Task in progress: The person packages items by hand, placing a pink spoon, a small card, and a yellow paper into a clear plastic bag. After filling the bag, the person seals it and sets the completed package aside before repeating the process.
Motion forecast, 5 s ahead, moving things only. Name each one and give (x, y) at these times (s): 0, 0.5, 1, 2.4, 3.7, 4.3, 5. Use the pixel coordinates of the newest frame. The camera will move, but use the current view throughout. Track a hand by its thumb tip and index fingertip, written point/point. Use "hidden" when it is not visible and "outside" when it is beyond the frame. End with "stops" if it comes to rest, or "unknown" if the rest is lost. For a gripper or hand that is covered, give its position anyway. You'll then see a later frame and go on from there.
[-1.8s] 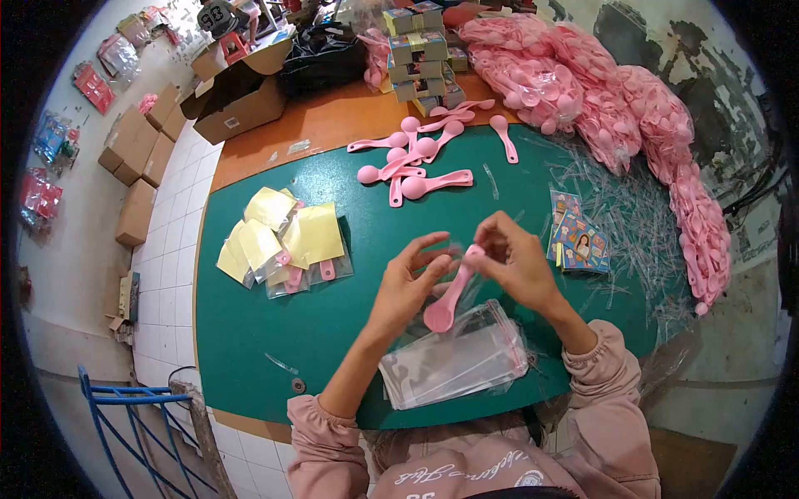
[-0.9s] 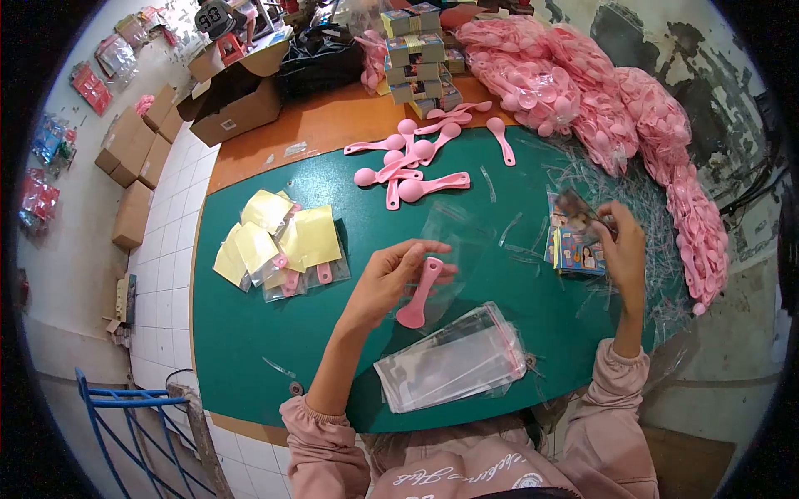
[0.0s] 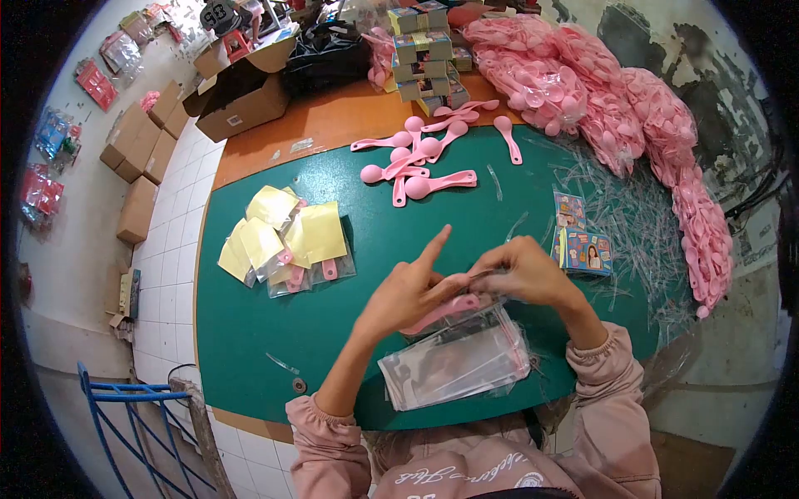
pink plastic spoon: (443, 312) (464, 277) (462, 260) (457, 267) (469, 275) (467, 273) hidden
clear plastic bag: (449, 309) (469, 264) (450, 246) (446, 246) (453, 247) (448, 249) (265, 228)
picture card with yellow back: (472, 284) (464, 258) (450, 225) (444, 232) (453, 239) (447, 241) (264, 224)
left hand: (460, 279)/(447, 233) (432, 277)/(432, 238) (436, 286)/(427, 255) (429, 286)/(433, 261) (450, 290)/(440, 282) (440, 282)/(423, 273) (293, 252)/(283, 234)
right hand: (478, 288)/(472, 272) (492, 261)/(496, 259) (462, 309)/(459, 284) (449, 329)/(458, 318) (478, 285)/(480, 278) (474, 272)/(484, 266) (468, 182)/(462, 172)

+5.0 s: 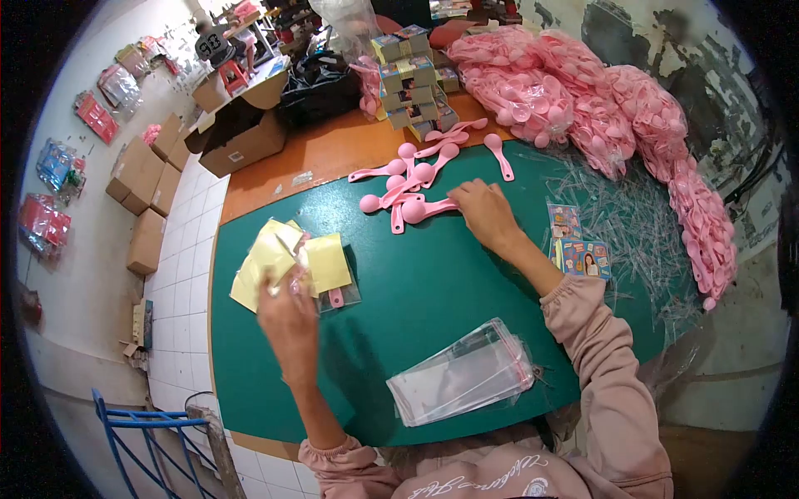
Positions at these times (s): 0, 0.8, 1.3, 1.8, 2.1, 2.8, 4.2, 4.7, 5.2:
pink plastic spoon: (434, 207) (502, 310) (479, 270) (475, 274) (464, 292) (425, 316) (420, 312) (436, 328) (443, 340)
clear plastic bag: (459, 366) (464, 359) (449, 325) (439, 317) (445, 318) (432, 296) (438, 292) (441, 320) (449, 326)
picture card with yellow back: (586, 259) (586, 259) (586, 259) (586, 259) (586, 259) (586, 259) (477, 258) (471, 291) (449, 316)
left hand: (300, 284)/(289, 268) (459, 342)/(455, 333) (439, 310)/(435, 300) (434, 306)/(432, 297) (444, 306)/(448, 290) (411, 265)/(440, 268) (431, 261)/(442, 271) (457, 291)/(450, 241) (416, 337)/(421, 307)
right hand: (461, 204)/(455, 195) (500, 276)/(496, 266) (501, 248)/(503, 233) (499, 252)/(503, 233) (478, 269)/(479, 249) (496, 324)/(482, 277) (509, 238)/(509, 225) (473, 306)/(473, 286) (487, 312)/(485, 303)

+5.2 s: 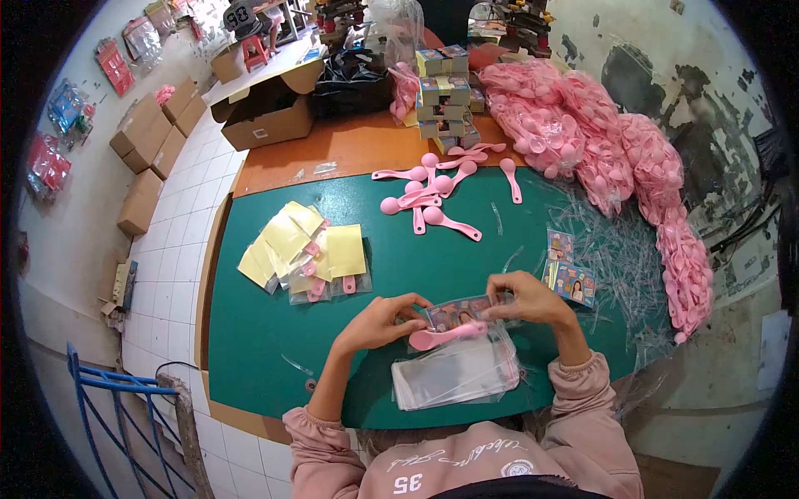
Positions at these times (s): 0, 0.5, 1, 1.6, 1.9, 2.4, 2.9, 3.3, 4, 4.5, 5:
pink plastic spoon: (447, 334) (458, 323) (457, 290) (457, 297) (455, 298) (452, 299) (451, 299) (453, 298) (459, 290) (456, 300) (453, 299)
clear plastic bag: (457, 322) (460, 312) (442, 274) (445, 276) (442, 291) (441, 280) (441, 279) (441, 281) (443, 274) (441, 275) (435, 273)
picture card with yellow back: (457, 313) (456, 305) (439, 261) (442, 264) (443, 280) (439, 268) (442, 265) (441, 267) (443, 262) (440, 266) (434, 264)
left hand: (425, 329)/(431, 303) (424, 313)/(421, 275) (432, 314)/(416, 285) (428, 323)/(424, 289) (432, 322)/(425, 286) (426, 313)/(434, 300) (428, 306)/(439, 303) (425, 306)/(437, 303) (426, 312)/(427, 287) (438, 310)/(432, 309) (426, 298)/(415, 296)
right hand: (489, 314)/(488, 306) (485, 307)/(486, 305) (455, 340)/(447, 311) (436, 344)/(438, 332) (445, 347)/(447, 337) (536, 302)/(536, 291) (470, 341)/(464, 323) (586, 230)/(578, 224) (469, 307)/(467, 296) (464, 298)/(464, 299) (461, 293)/(464, 291)

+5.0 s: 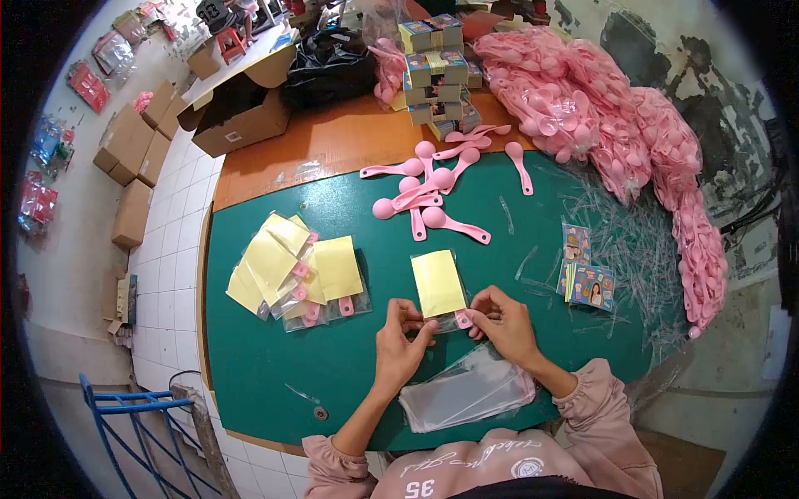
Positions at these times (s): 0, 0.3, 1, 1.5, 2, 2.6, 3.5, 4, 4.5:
clear plastic bag: (439, 289) (438, 290) (243, 263) hidden hidden hidden hidden hidden hidden
picture card with yellow back: (438, 283) (436, 283) (241, 256) hidden hidden hidden hidden hidden hidden
pink plastic spoon: (456, 225) (456, 225) (480, 244) (482, 241) (549, 302) (535, 336) (500, 347) (460, 377) (475, 386)
clear plastic bag: hidden hidden (462, 376) (462, 376) (475, 369) (466, 348) (479, 342) (479, 337) (488, 364)
picture card with yellow back: (593, 287) (593, 287) (593, 287) (593, 287) (593, 287) (593, 287) (593, 287) (592, 283) (547, 328)
pile of yellow spoon packages: (297, 272) (297, 272) (237, 266) (220, 266) stops
left hand: (432, 319)/(419, 316) (431, 323)/(429, 307) (279, 275)/(258, 251) (260, 274)/(250, 260) (479, 361)/(476, 344) (470, 347)/(460, 330) (475, 350)/(485, 354) (461, 333)/(481, 338) (487, 351)/(502, 353)
right hand: (470, 311)/(473, 307) (470, 314)/(468, 296) (504, 257)/(501, 250) (502, 261)/(505, 249) (577, 299)/(577, 290) (559, 324)/(567, 310) (532, 330)/(539, 312) (614, 286)/(627, 273) (585, 329)/(584, 317)

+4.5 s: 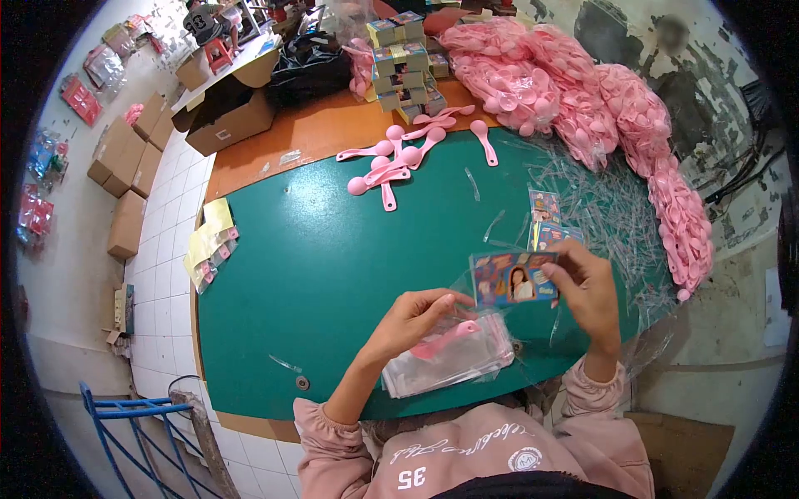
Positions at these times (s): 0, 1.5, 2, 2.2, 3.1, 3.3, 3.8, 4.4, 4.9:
pink plastic spoon: (446, 338) (447, 344) (457, 319) (446, 313) (437, 293) (437, 293) (437, 305) (437, 318) hidden
clear plastic bag: (459, 318) (457, 331) (460, 307) (447, 303) (426, 271) (424, 272) (426, 288) stops
picture card with yellow back: (514, 278) (478, 312) (456, 300) (439, 297) (427, 258) (423, 259) (424, 278) stops
left hand: (452, 297)/(470, 304) (460, 318)/(448, 271) (425, 327)/(430, 279) (418, 321)/(416, 278) (385, 337)/(376, 313) (384, 330)/(377, 308) (412, 343)/(400, 301) (409, 327)/(420, 303) (429, 333)/(429, 298)
right hand: (549, 270)/(547, 259) (473, 325)/(479, 302) (486, 305)/(501, 302) (477, 297)/(483, 294) (422, 336)/(414, 320) (425, 336)/(418, 323) (428, 352)/(429, 339) (556, 271)/(558, 265) (442, 356)/(443, 337)

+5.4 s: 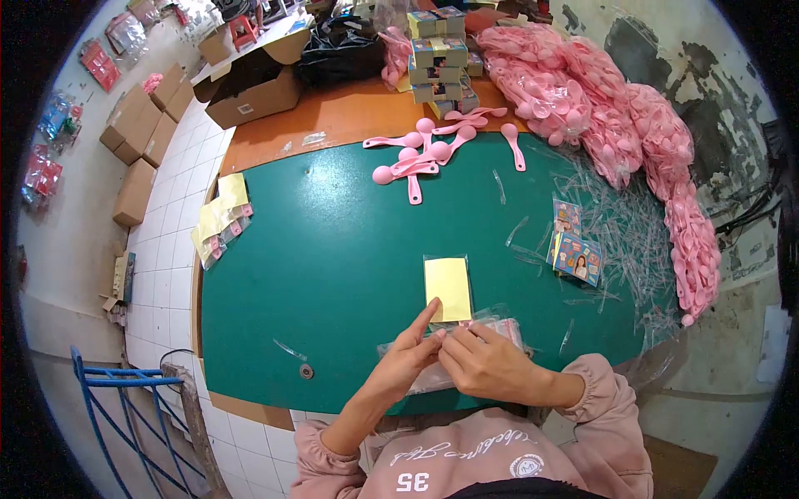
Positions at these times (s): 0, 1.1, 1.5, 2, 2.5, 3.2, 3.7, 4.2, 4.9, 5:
pink plastic spoon: hidden (470, 306) (469, 307) (462, 310) (279, 244) stops
clear plastic bag: (448, 296) (450, 282) (447, 280) (444, 282) (263, 237) stops
picture card with yellow back: (447, 288) (448, 273) (445, 273) (442, 275) (260, 233) stops
pink plastic spoon: (514, 145) (514, 145) (514, 145) (514, 145) (504, 150) (552, 268) (520, 277) (513, 279) (440, 316) (441, 310)
clear plastic bag: hidden hidden hidden hidden (473, 343) (466, 330) (470, 303) (490, 297) (453, 292) (461, 284)
left hand: (441, 337)/(436, 305) (431, 337)/(444, 316) (443, 327)/(437, 321) (434, 321)/(428, 305) (455, 328)/(450, 302) (465, 313)/(461, 302) (472, 294)/(464, 271) (481, 290)/(482, 292) (437, 260)/(452, 261) (442, 259)/(460, 263)
right hand: (458, 364)/(454, 349) (475, 327)/(478, 311) (468, 307)/(476, 306) (469, 303)/(478, 292) (517, 167)/(517, 160) (579, 263)/(581, 252) (555, 266)/(555, 254) (544, 256)/(555, 226) (590, 256)/(605, 244) (598, 262)/(611, 249)

